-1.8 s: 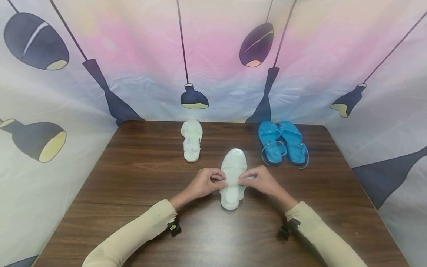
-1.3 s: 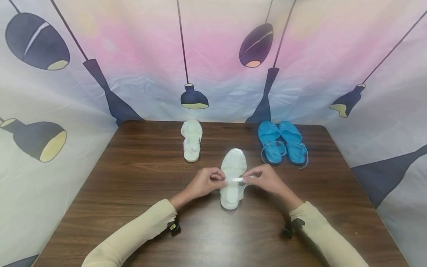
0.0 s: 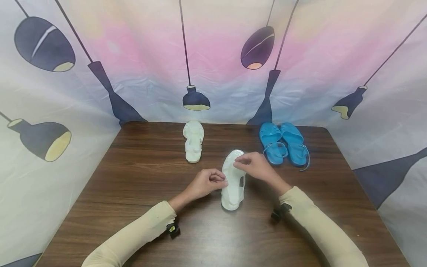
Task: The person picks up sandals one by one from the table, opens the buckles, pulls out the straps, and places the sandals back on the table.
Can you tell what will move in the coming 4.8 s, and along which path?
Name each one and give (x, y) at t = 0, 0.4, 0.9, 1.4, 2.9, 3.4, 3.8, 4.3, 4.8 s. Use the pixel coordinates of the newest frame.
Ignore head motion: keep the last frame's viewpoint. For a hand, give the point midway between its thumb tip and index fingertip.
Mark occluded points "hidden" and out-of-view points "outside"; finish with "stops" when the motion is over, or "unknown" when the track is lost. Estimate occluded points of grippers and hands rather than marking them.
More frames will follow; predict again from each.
white sandal: (233, 180) (233, 180) (234, 179) (234, 180) (225, 151) (221, 142) (218, 141) stops
left hand: (221, 182) (219, 179) (219, 183) (221, 186) (214, 154) (212, 145) stops
right hand: (229, 163) (239, 165) (240, 183) (236, 190) (227, 156) (223, 146) (220, 144) stops

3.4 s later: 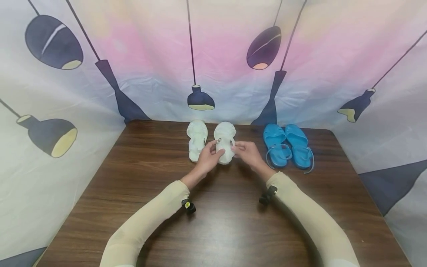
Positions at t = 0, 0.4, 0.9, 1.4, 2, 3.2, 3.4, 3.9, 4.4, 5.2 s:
blue sandal: (277, 145) (277, 145) (277, 145) (277, 145) (277, 145) (277, 146) (277, 146) (276, 146) (276, 146) (261, 158)
left hand: (215, 145) (213, 143) (212, 144) (214, 146) (226, 148) (267, 146) (268, 147) (270, 149) (268, 150) (251, 161)
right hand: (226, 146) (224, 144) (221, 145) (222, 144) (241, 145) (282, 145) (281, 146) (282, 147) (280, 145) (266, 154)

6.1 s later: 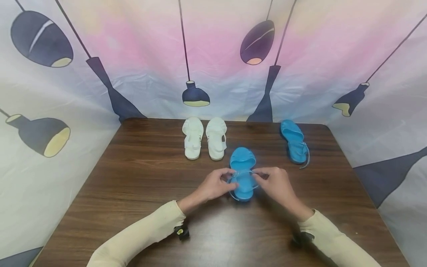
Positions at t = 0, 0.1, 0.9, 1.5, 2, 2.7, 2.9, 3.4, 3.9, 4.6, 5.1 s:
left hand: (232, 179) (232, 182) (230, 186) (229, 188) (228, 188) stops
right hand: (248, 175) (247, 178) (244, 178) (229, 181) (229, 185) stops

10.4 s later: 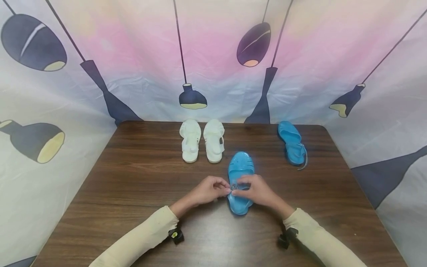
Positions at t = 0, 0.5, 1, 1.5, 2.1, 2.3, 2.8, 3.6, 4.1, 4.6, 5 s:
left hand: (225, 191) (224, 192) (224, 192) (224, 194) (223, 192) (223, 192) (224, 186) (227, 184) (224, 180) (213, 185) (210, 192)

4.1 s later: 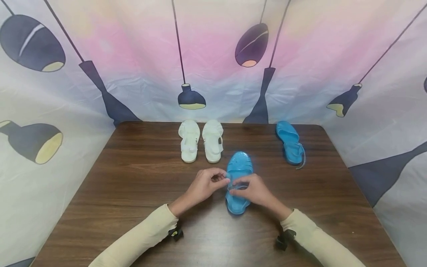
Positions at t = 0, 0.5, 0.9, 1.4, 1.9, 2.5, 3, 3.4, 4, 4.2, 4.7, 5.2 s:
left hand: (223, 180) (212, 184) (209, 192) (216, 188) (230, 187) (229, 189) stops
right hand: (225, 189) (225, 189) (225, 188) (231, 183) (231, 184) (232, 186) (237, 184) (231, 182) (230, 186) (230, 186) (234, 184) (241, 183)

